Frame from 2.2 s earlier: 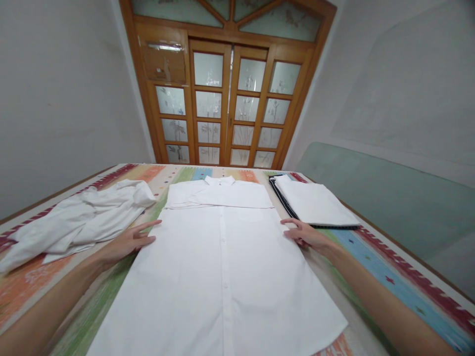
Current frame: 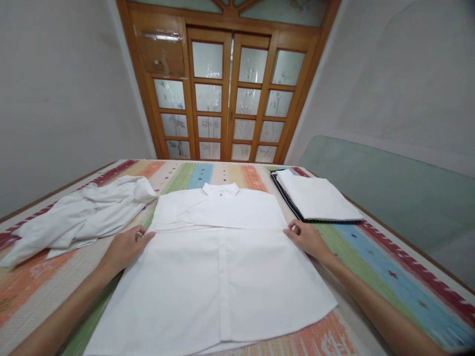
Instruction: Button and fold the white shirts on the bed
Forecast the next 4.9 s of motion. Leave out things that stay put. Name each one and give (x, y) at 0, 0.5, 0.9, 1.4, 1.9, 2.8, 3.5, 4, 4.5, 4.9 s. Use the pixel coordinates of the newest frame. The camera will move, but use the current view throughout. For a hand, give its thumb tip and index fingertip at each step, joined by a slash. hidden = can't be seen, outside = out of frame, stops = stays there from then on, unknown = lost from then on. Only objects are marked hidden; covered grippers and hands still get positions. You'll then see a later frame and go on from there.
white button-up shirt: (221, 257) (222, 257) (222, 254) (219, 229) (218, 227) (216, 221) stops
left hand: (156, 234)/(146, 240) (142, 255)/(141, 242) (133, 245)/(140, 235) (158, 215)/(152, 210) (148, 229)/(150, 210) (156, 219)/(155, 212) (154, 229)/(144, 236) (152, 239)/(137, 249) (148, 245)/(131, 255) (150, 248)/(128, 258)
right hand: (286, 232)/(289, 233) (296, 248)/(293, 234) (304, 244)/(299, 236) (279, 217)/(278, 212) (293, 225)/(291, 223) (274, 216)/(273, 205) (288, 230)/(288, 223) (290, 240)/(290, 230) (293, 240)/(293, 229) (292, 238)/(294, 227)

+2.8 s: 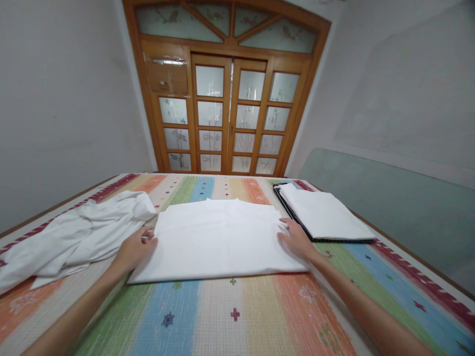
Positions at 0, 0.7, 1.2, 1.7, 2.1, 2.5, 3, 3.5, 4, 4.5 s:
left hand: (156, 239)/(155, 231) (153, 251)/(142, 258) (150, 263)/(133, 275) (146, 270)/(127, 282) (148, 274)/(123, 287) (145, 268)/(123, 288) (142, 277)/(122, 295) (196, 257)/(193, 247) (219, 258)/(213, 237) (175, 265)/(174, 243)
right hand: (281, 234)/(278, 221) (298, 251)/(297, 242) (301, 264)/(299, 250) (304, 264)/(303, 250) (303, 262)/(303, 247) (308, 262)/(308, 249) (306, 272)/(303, 263) (261, 252)/(258, 242) (243, 265)/(240, 243) (270, 251)/(274, 234)

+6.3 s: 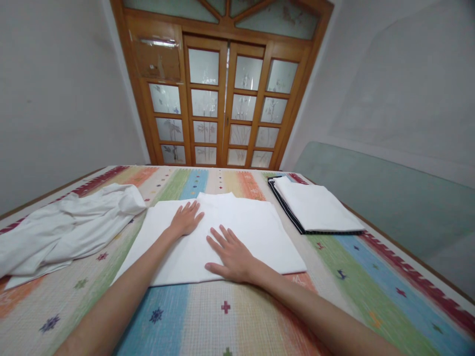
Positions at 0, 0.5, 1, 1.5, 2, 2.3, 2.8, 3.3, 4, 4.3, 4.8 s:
left hand: (202, 213)/(199, 204) (202, 214)/(197, 206) (194, 219)/(194, 211) (191, 222)/(188, 214) (219, 224)/(217, 214) (218, 216)/(217, 206) (217, 210)/(218, 201) (209, 209)/(207, 199) (181, 209)/(175, 201) (177, 214)/(172, 205) (177, 217)/(172, 208)
right hand: (207, 268)/(207, 238) (216, 335)/(210, 277) (269, 264)/(258, 246) (258, 255)/(262, 235) (221, 232)/(221, 220) (221, 219)/(219, 210) (219, 212)/(219, 203) (226, 209)/(228, 200) (251, 209)/(253, 202) (252, 211)/(254, 203) (247, 220)/(249, 210)

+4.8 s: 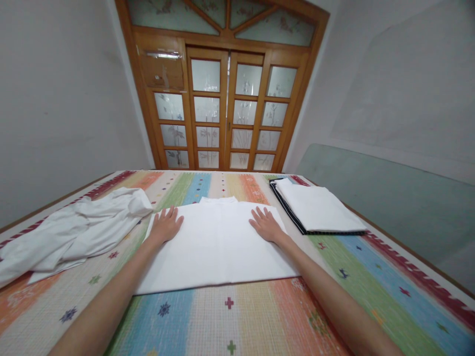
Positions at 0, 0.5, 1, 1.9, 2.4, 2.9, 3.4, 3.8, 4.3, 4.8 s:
white button-up shirt: (217, 242) (217, 242) (217, 242) (220, 244) (230, 252) (228, 254) (230, 256) (230, 255) (228, 255) (229, 260)
left hand: (181, 218)/(177, 210) (220, 246)/(216, 228) (229, 266)/(232, 243) (227, 258)/(230, 244) (211, 247)/(212, 229) (202, 227)/(197, 218) (196, 226)/(191, 213) (194, 226)/(185, 216) (202, 230)/(200, 219) (194, 227)/(192, 222)
right hand: (249, 221)/(251, 211) (217, 225)/(215, 215) (213, 216)/(214, 206) (222, 211)/(223, 201) (240, 216)/(242, 204) (256, 229)/(254, 219) (276, 229)/(274, 220) (274, 228)/(275, 221) (264, 237)/(261, 223) (267, 225)/(266, 218)

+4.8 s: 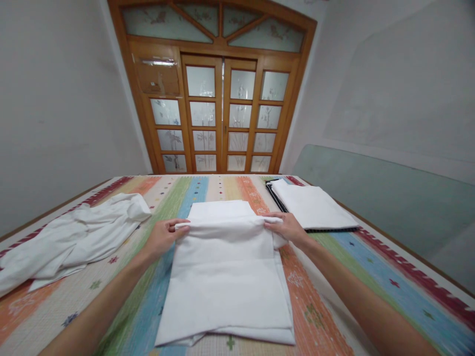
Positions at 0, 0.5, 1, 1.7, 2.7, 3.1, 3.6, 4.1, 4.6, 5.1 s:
white button-up shirt: (226, 259) (227, 272) (227, 279) (223, 267) stops
left hand: (192, 229)/(190, 225) (180, 227)/(179, 226) (165, 204)/(163, 203) (211, 253)/(210, 239) (211, 308)/(225, 277) (204, 310)/(226, 285) (203, 321)/(225, 297) (210, 247)/(212, 233) (213, 239)/(216, 226) (213, 240)/(215, 226)
right hand: (263, 225)/(262, 219) (272, 219)/(273, 218) (290, 197)/(291, 197) (226, 253)/(223, 236) (237, 292)/(231, 291) (239, 307)/(230, 301) (256, 343)/(234, 307) (223, 337)/(202, 309) (213, 302)/(201, 275) (242, 233)/(251, 219)

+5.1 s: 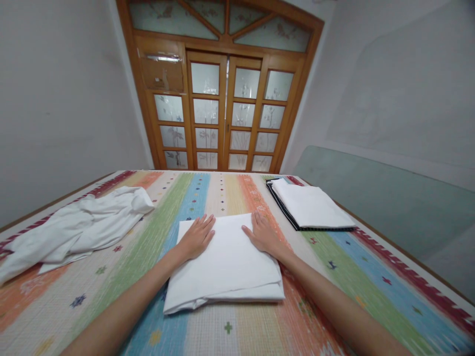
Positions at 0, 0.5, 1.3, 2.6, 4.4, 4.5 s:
white button-up shirt: (224, 258) (224, 258) (223, 257) (237, 278) (311, 207) (311, 208)
left hand: (213, 233)/(216, 220) (215, 230)/(216, 219) (198, 243)/(186, 251) (212, 257)/(208, 259) unknown
right hand: (242, 228)/(251, 215) (245, 244)/(250, 227) (264, 255)/(250, 249) unknown

